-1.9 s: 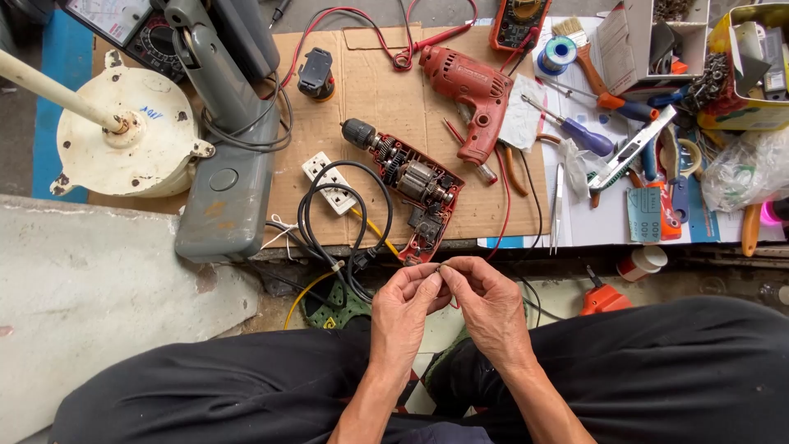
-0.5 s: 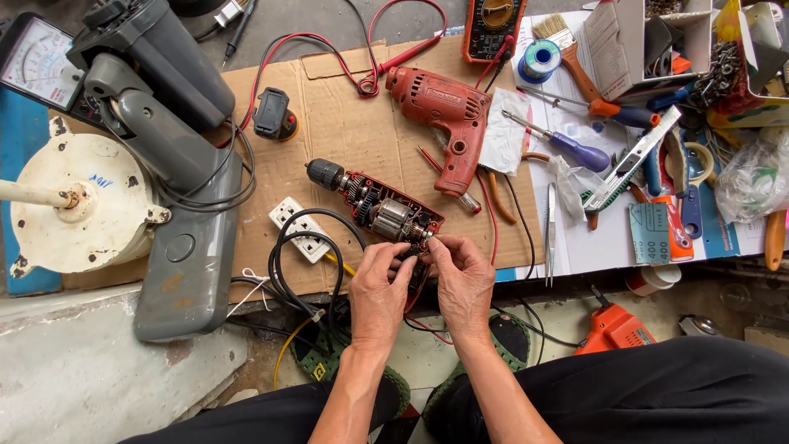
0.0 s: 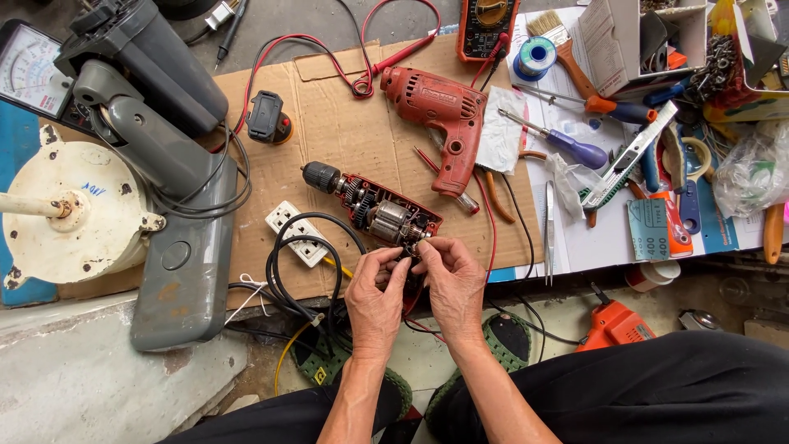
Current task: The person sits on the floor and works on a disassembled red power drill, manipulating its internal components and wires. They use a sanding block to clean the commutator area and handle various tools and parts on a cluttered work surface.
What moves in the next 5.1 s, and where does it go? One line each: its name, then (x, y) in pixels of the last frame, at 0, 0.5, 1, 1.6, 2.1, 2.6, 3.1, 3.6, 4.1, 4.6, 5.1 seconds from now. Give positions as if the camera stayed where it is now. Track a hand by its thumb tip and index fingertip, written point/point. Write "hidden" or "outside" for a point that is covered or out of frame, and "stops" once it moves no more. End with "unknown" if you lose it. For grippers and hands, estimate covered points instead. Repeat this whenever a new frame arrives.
opened red drill with exposed motor: (390, 222) (387, 221) (383, 223) (382, 224) (379, 227) (377, 230) (379, 229) (376, 232) (371, 235) (370, 235) (366, 240)
left hand: (406, 259)/(400, 250) (408, 259)/(400, 252) (406, 259)/(399, 252) (407, 260)/(399, 253) (405, 259)/(398, 254) (408, 256)/(400, 251) (410, 254)/(402, 248) (389, 273)/(386, 260) (414, 286)/(384, 260) (416, 293)/(401, 255) (418, 299)/(396, 257)
right hand: (422, 244)/(421, 241) (418, 242)/(419, 239) (413, 253)/(415, 251) (416, 251)/(412, 250) (411, 248)/(406, 242) (413, 269)/(405, 247) (415, 266)/(409, 245) (409, 256)/(413, 244) stops

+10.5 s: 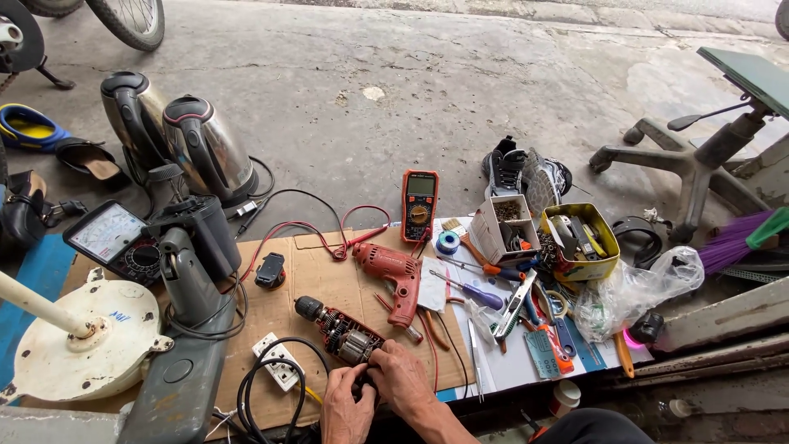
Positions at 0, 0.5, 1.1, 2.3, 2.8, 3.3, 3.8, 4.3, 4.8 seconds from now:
left hand: (365, 386)/(364, 367) (374, 382)/(369, 365) (369, 377)/(370, 364) (370, 379)/(369, 379) (371, 374)/(368, 366) (370, 371)/(368, 366) (373, 367)/(370, 367) stops
right hand: (371, 369)/(374, 366) (371, 369)/(377, 366) (373, 370)/(380, 364) (381, 378)/(381, 370) (381, 375)/(380, 365) (382, 379)/(382, 369) (384, 380)/(381, 368) (386, 388)/(379, 368) (389, 386)/(379, 367)

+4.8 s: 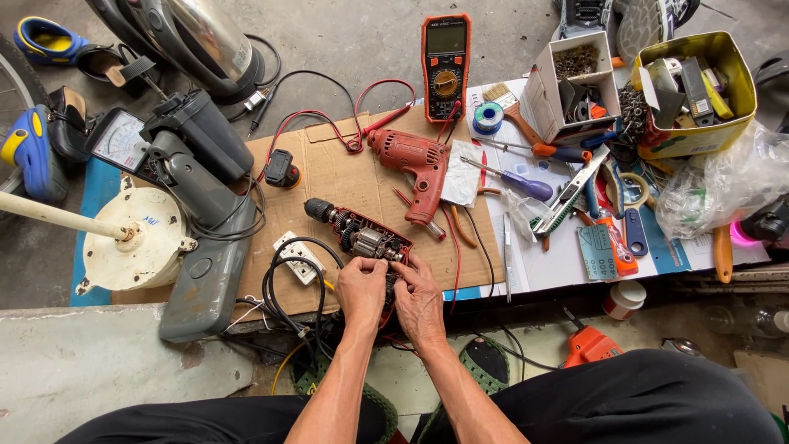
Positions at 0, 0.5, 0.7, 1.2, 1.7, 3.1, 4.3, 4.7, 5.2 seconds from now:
opened red drill with exposed motor: (369, 242) (369, 243) (369, 244) (370, 244) (370, 245) (370, 237) (383, 250) (385, 250) (379, 251)
crumpled white wipe: (520, 216) (520, 216) (520, 216) (520, 216) (520, 216) (520, 216) (520, 216) (522, 212) (508, 206)
left hand: (382, 260)/(383, 264) (385, 264)/(382, 267) (385, 269)/(379, 269) (388, 269)/(375, 272) (387, 263)/(377, 271) (354, 290)/(349, 293) (375, 275)/(368, 224) (383, 265)/(363, 214) (335, 260)/(329, 234)
right hand: (401, 281)/(390, 263) (404, 281)/(403, 265) (402, 277)/(405, 262) (402, 283)/(409, 262) (399, 305)/(407, 274) (434, 299)/(435, 284) (414, 297)/(428, 252) (530, 232)/(528, 222) (502, 216)/(506, 221)

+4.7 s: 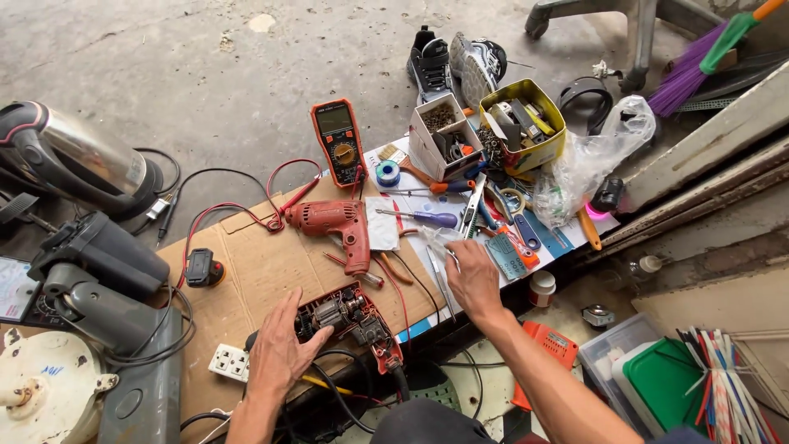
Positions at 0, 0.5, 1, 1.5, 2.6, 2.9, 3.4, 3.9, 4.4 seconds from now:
opened red drill with exposed motor: (330, 314) (325, 317) (318, 324) (318, 324) (326, 316) stops
crumpled white wipe: (439, 242) (425, 240) (375, 351) (373, 348) (364, 305) stops
left hand: (333, 329)/(299, 286) (284, 340)/(270, 317) (334, 349)/(337, 323) (354, 349)/(336, 330) (312, 345)/(288, 307) (314, 341)/(305, 315) stops
right hand: (450, 256)/(446, 248) (424, 249)/(428, 253) (372, 342)/(364, 332) (358, 338)/(354, 337) (349, 308)/(350, 303) (348, 305)/(351, 301) (347, 303)/(353, 304) (350, 292)/(358, 297) (346, 298)/(356, 302)

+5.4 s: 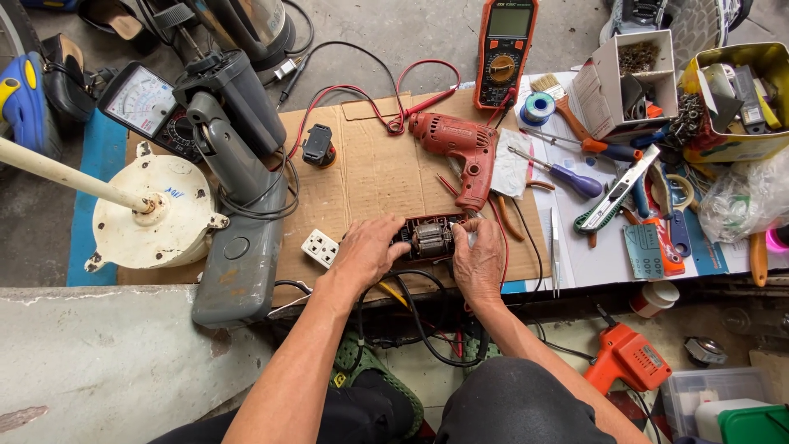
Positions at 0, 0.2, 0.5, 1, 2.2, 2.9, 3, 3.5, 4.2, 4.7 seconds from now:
left hand: (410, 249)/(404, 221) (412, 262)/(411, 234) (412, 244)/(398, 213) (418, 273)/(399, 229) (421, 252)/(410, 225) (418, 279)/(397, 233) (418, 264)/(392, 241) (404, 255)/(404, 221) (414, 272)/(404, 224) (415, 269)/(403, 223)
right hand: (456, 225)/(466, 231) (456, 225)/(465, 231) (456, 225)/(465, 231) (456, 225)/(465, 231) (455, 227)/(463, 225) (453, 228)/(460, 230) (451, 227)/(457, 230) (448, 224)/(452, 224) (484, 236)/(488, 235) (470, 248)/(460, 243)

